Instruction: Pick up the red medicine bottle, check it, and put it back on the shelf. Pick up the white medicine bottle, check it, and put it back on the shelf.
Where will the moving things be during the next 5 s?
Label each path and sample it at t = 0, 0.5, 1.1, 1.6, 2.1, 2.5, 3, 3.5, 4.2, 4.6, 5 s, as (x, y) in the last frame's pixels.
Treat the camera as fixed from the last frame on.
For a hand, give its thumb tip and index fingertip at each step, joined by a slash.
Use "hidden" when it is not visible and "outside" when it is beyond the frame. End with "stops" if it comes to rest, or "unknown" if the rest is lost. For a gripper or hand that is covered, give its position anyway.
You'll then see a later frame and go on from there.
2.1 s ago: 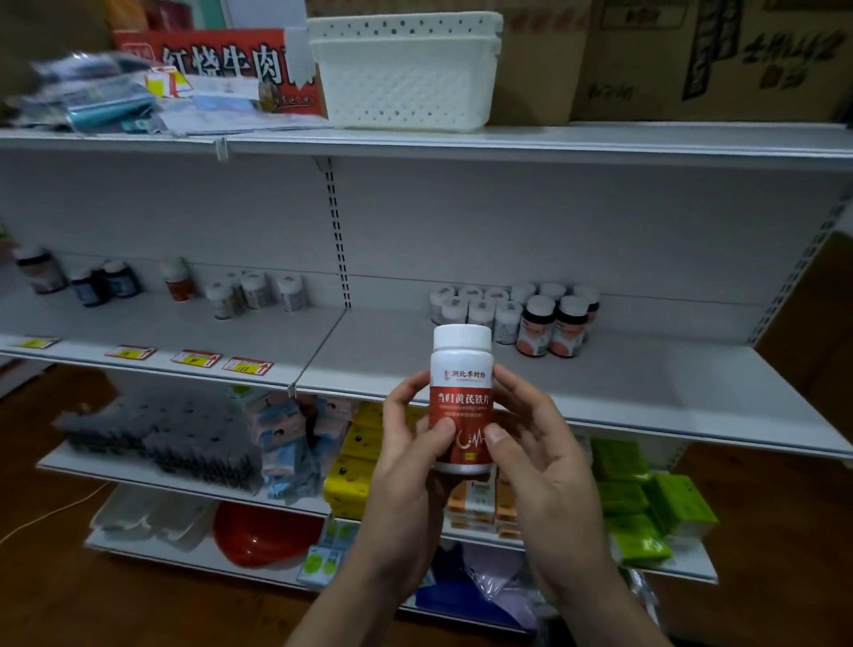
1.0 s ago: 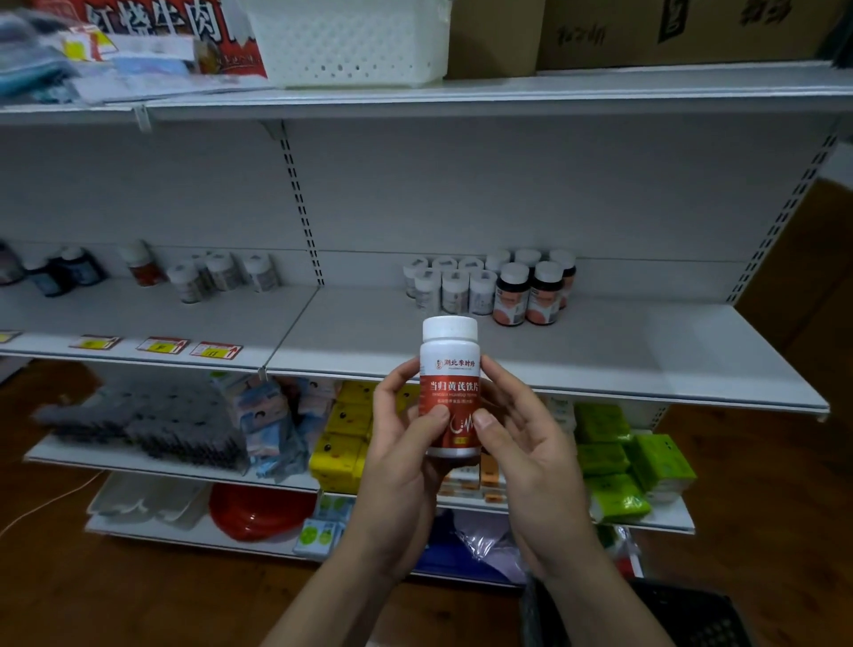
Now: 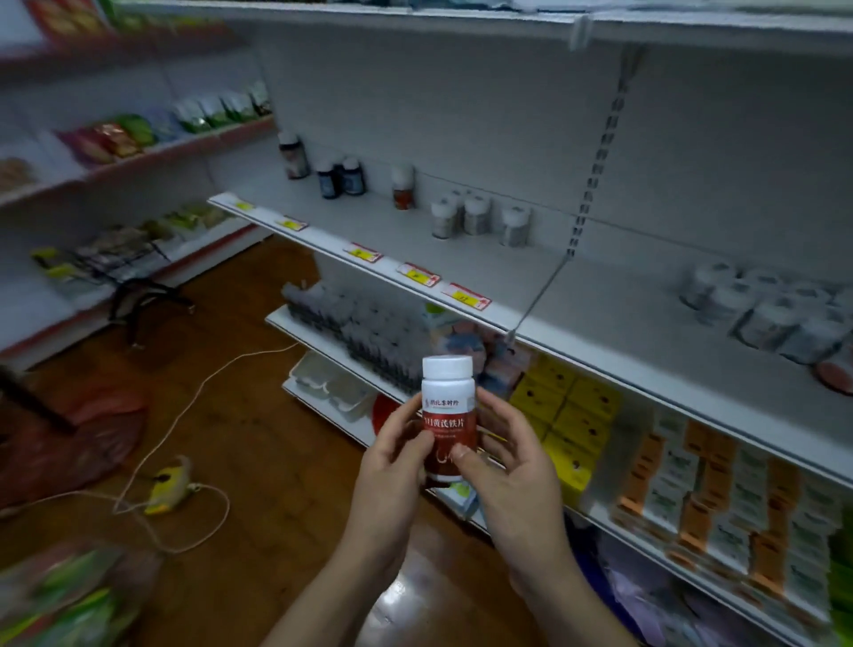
white bottle with red label: (449, 418) (292, 345) (253, 228) (270, 176) (330, 184) (390, 205) (413, 192) stops
left hand: (430, 431)/(436, 392) (270, 355)/(266, 331) (238, 224)/(237, 216) (250, 170)/(254, 163) (307, 178)/(313, 171) (363, 204)/(376, 200) (385, 196)/(393, 190) (373, 192)/(378, 188) (428, 265)/(438, 246) (569, 326)/(589, 309) (670, 307)/(683, 288)
right hand: (453, 452)/(474, 392) (281, 363)/(287, 322) (247, 232)/(255, 213) (260, 181)/(263, 165) (311, 185)/(319, 171) (367, 201)/(381, 195) (398, 193)/(408, 193) (396, 191)/(414, 190) (436, 274)/(462, 272) (585, 343)/(616, 345) (688, 312)/(704, 317)

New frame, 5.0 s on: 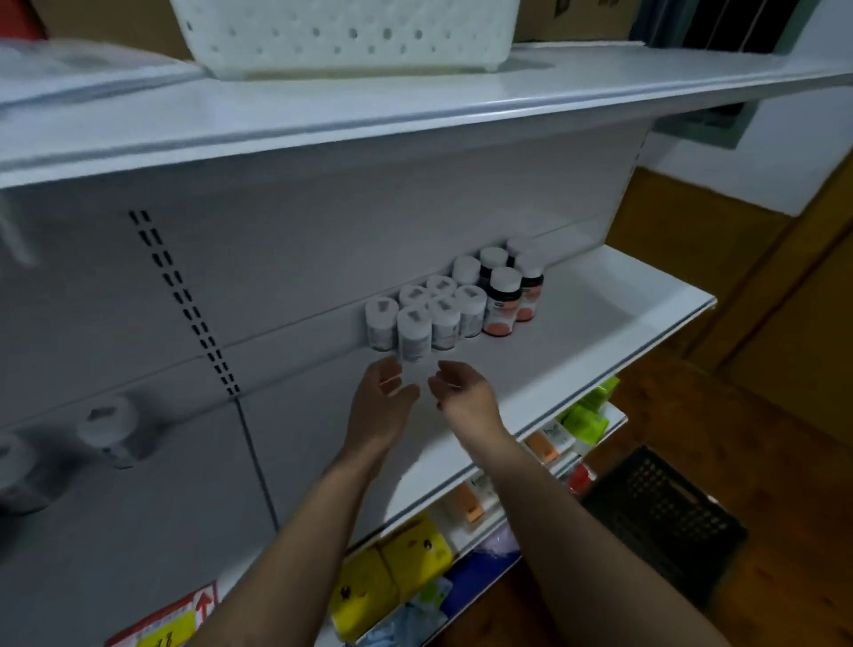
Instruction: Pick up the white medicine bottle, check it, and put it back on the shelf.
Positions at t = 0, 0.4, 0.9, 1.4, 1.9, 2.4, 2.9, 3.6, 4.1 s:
white medicine bottle: (414, 334) (412, 332) (499, 387) (764, 486) (852, 528) (816, 485) outside (698, 526) (352, 632)
left hand: (412, 387)/(398, 357) (421, 347)/(412, 330) (509, 391)/(494, 378) outside/(819, 474) outside outside outside (767, 583)/(726, 519) outside
right hand: (429, 379)/(433, 367) (425, 349)/(416, 334) (542, 398)/(540, 373) outside outside outside outside (813, 583)/(796, 500) outside/(377, 612)

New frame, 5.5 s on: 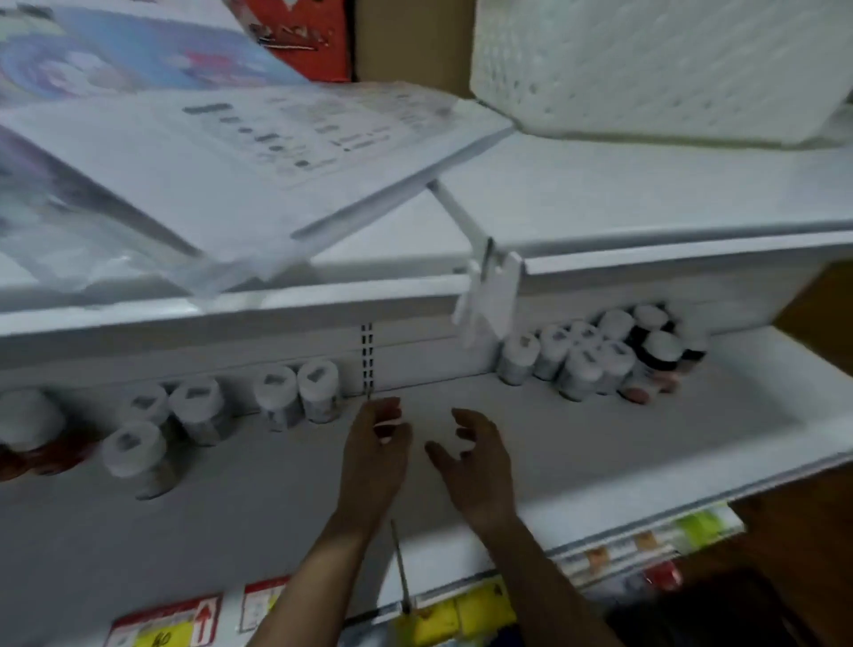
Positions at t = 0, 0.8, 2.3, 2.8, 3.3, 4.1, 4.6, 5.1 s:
white medicine bottle with gold marks: (580, 372) (583, 374) hidden hidden outside outside (271, 606) (207, 454)
left hand: (401, 426)/(400, 403) (596, 398)/(589, 379) unknown
right hand: (427, 445)/(450, 411) (606, 401)/(599, 377) unknown

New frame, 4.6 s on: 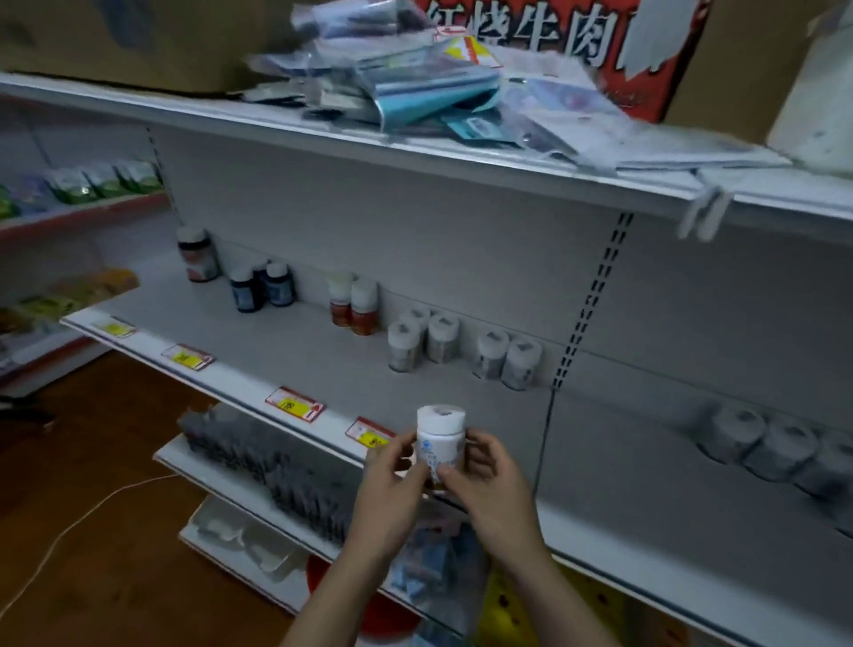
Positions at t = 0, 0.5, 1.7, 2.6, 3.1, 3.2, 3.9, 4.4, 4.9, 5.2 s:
white medicine bottle with gold marks: (441, 446) (432, 357) hidden (429, 354) stops
left hand: (426, 460)/(435, 433) (414, 374)/(423, 359) (791, 501)/(792, 475) outside outside outside unknown
right hand: (438, 472)/(453, 438) (425, 368)/(435, 362) (834, 529)/outside outside outside outside unknown

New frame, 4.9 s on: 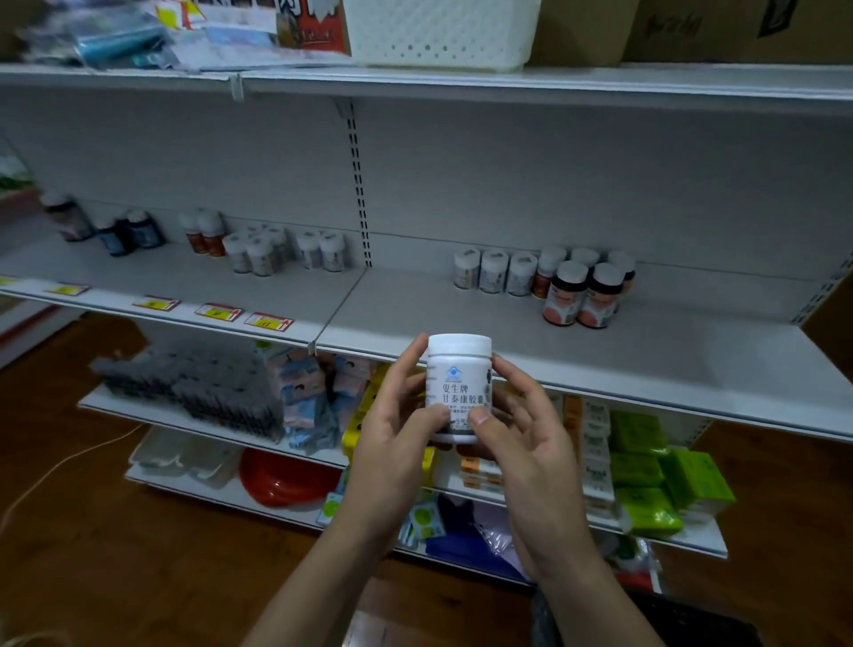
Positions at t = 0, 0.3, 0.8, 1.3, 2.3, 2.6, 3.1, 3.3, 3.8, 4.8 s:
white medicine bottle: (458, 387) (383, 365) (288, 275) (297, 256) stops
white medicine bottle with gold marks: (467, 268) (467, 268) (467, 268) (467, 268) (467, 268) (461, 271) (434, 285) (400, 307) (394, 352) (657, 396)
left hand: (447, 406)/(436, 336) (370, 376)/(371, 343) (279, 277)/(281, 265) (293, 252)/(292, 256) (448, 276)/(452, 261) (458, 287)/(454, 272) (434, 291)/(426, 282) (399, 317)/(383, 276) (398, 387)/(380, 284) (697, 435)/(637, 306)
right hand: (471, 415)/(491, 360) (379, 384)/(407, 339) (279, 285)/(289, 265) (290, 258)/(298, 249) (456, 284)/(459, 278) (463, 279)/(465, 267) (440, 288)/(446, 277) (408, 318)/(414, 294) (412, 385)/(420, 343) (683, 435)/(691, 369)

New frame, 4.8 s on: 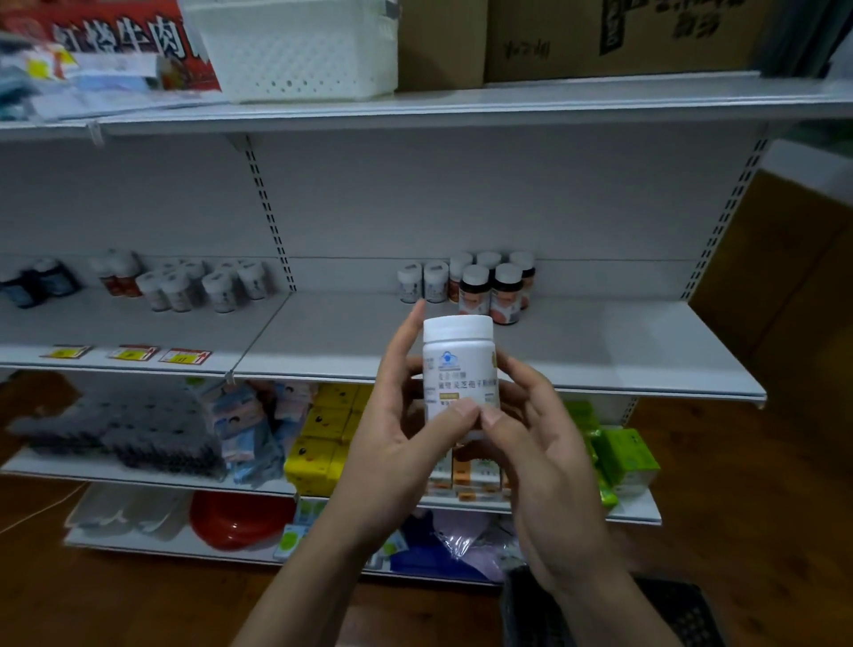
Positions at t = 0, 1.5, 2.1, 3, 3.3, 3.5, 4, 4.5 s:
white medicine bottle with gold marks: (460, 378) (65, 402) (107, 344) (138, 303) (135, 301) (134, 302) (134, 302) hidden
left hand: (482, 407)/(431, 301) (28, 419)/(42, 390) (75, 350)/(79, 326) (123, 304)/(123, 300) (118, 306)/(111, 296) (109, 297)/(101, 284) (220, 355)/(216, 332) (305, 346)/(313, 323)
right hand: (478, 409)/(485, 350) (24, 430)/(48, 380) (91, 362)/(109, 330) (120, 298)/(123, 295) (123, 306)/(130, 293) (129, 305)/(151, 288) (229, 361)/(251, 341) (325, 354)/(348, 341)

